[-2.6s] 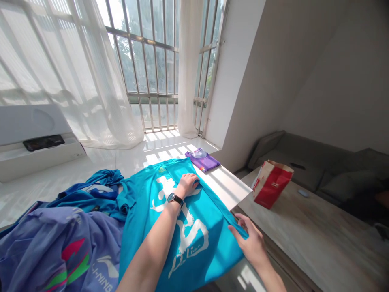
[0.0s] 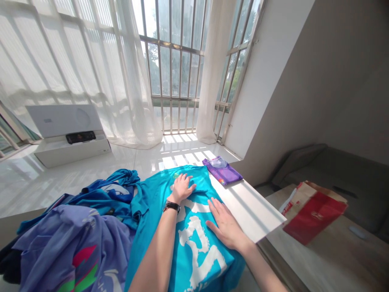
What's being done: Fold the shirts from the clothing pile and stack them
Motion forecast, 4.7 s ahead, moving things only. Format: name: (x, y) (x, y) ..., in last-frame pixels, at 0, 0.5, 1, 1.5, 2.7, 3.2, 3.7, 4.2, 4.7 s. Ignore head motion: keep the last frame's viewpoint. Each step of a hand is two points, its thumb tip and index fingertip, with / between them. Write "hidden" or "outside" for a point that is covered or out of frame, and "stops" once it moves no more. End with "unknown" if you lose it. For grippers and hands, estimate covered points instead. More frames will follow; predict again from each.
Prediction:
turquoise T-shirt with white lettering: (185, 223) (192, 222) (196, 222) (192, 226) (198, 218) (191, 215) stops
left hand: (193, 185)/(193, 178) (199, 184)/(193, 175) (193, 186)/(188, 174) (130, 209)/(131, 204) (153, 209)/(158, 193) (158, 194)/(157, 193) (175, 208)/(175, 184) (143, 180)/(146, 172) (156, 181)/(156, 182)
right hand: (206, 222)/(208, 202) (209, 210)/(210, 193) (213, 208)/(211, 193) (216, 204)/(214, 195) (192, 188)/(187, 186) (172, 199)/(177, 194) (172, 188)/(174, 187) (173, 182)/(175, 184) (164, 192)/(158, 189)

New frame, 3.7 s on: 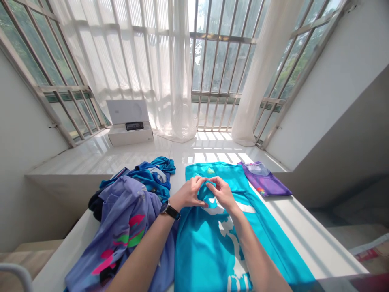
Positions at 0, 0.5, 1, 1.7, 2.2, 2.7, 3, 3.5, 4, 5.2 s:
left hand: (206, 204)/(209, 181) (180, 169)/(183, 162) (191, 173)/(191, 174) (198, 185)/(198, 187) (194, 185)/(195, 186) (193, 183)/(191, 184) (192, 185)/(189, 186) (194, 172)/(194, 170) (190, 169)/(189, 169) (185, 167)/(184, 168)
right hand: (206, 183)/(208, 183) (209, 177)/(208, 180) (199, 185)/(193, 181) (211, 183)/(214, 180) (211, 188)/(213, 189) (211, 170)/(213, 167) (210, 178)/(211, 174) (215, 175)/(213, 177) (216, 173)/(215, 171) (216, 176)/(215, 173)

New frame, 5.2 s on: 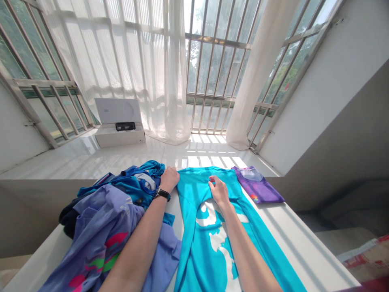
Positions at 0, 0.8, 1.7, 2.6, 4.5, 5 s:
turquoise T-shirt with white lettering: (219, 221) (218, 220) (219, 235) (222, 238) (217, 229) (216, 227)
left hand: (177, 173)/(175, 173) (199, 187)/(194, 176) outside outside (202, 207)/(197, 194) (201, 208)/(196, 197)
right hand: (209, 182)/(208, 179) (201, 186)/(204, 177) (241, 247)/(220, 228) outside unknown

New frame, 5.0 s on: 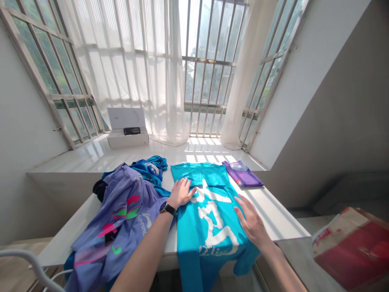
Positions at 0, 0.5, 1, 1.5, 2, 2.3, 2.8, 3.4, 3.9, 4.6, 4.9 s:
turquoise T-shirt with white lettering: (210, 211) (209, 208) (209, 208) (209, 208) (209, 208) (209, 208) (209, 208) (210, 204) stops
right hand: (236, 210)/(234, 200) (223, 207)/(228, 195) (223, 207)/(227, 194) (221, 204)/(226, 192) (222, 205)/(226, 194) (224, 206)/(227, 194) (209, 179)/(209, 175) (210, 182)/(207, 180) (205, 179)/(204, 178) (205, 181)/(201, 181) (198, 183)/(198, 174)

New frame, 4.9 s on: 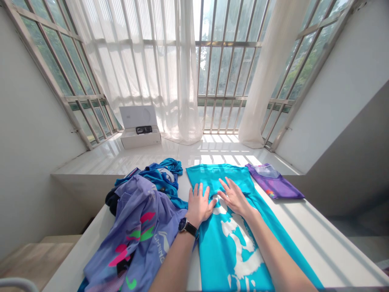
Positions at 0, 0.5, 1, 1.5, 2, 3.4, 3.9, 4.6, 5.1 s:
turquoise T-shirt with white lettering: (232, 216) (232, 215) (233, 220) (233, 220) (234, 223) (238, 225) (243, 232) (254, 246) (241, 233)
left hand: (215, 199)/(208, 187) (223, 201)/(216, 187) (223, 209)/(218, 195) (226, 208)/(226, 199) outside outside unknown
right hand: (219, 192)/(218, 181) (215, 191)/(216, 180) (270, 219)/(261, 211) outside outside outside unknown

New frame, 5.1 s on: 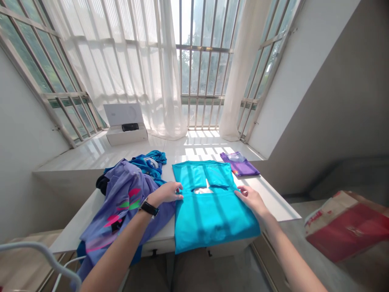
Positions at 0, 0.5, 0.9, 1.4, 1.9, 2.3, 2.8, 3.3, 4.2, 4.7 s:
turquoise T-shirt with white lettering: (210, 200) (208, 198) (207, 197) (208, 194) (210, 195) (206, 187) (205, 184) stops
left hand: (183, 197)/(183, 193) (182, 197)/(179, 198) (181, 198)/(182, 195) (177, 193)/(180, 192) (187, 196)/(188, 190) (181, 187)/(184, 182) (187, 195)/(190, 186) (186, 194)/(187, 180) stops
right hand: (236, 190)/(238, 189) (234, 191)/(237, 195) (237, 191)/(237, 192) (237, 188)/(240, 191) (237, 189)/(240, 191) (230, 181)/(232, 183) (229, 180)/(229, 181) (229, 189)/(227, 184) stops

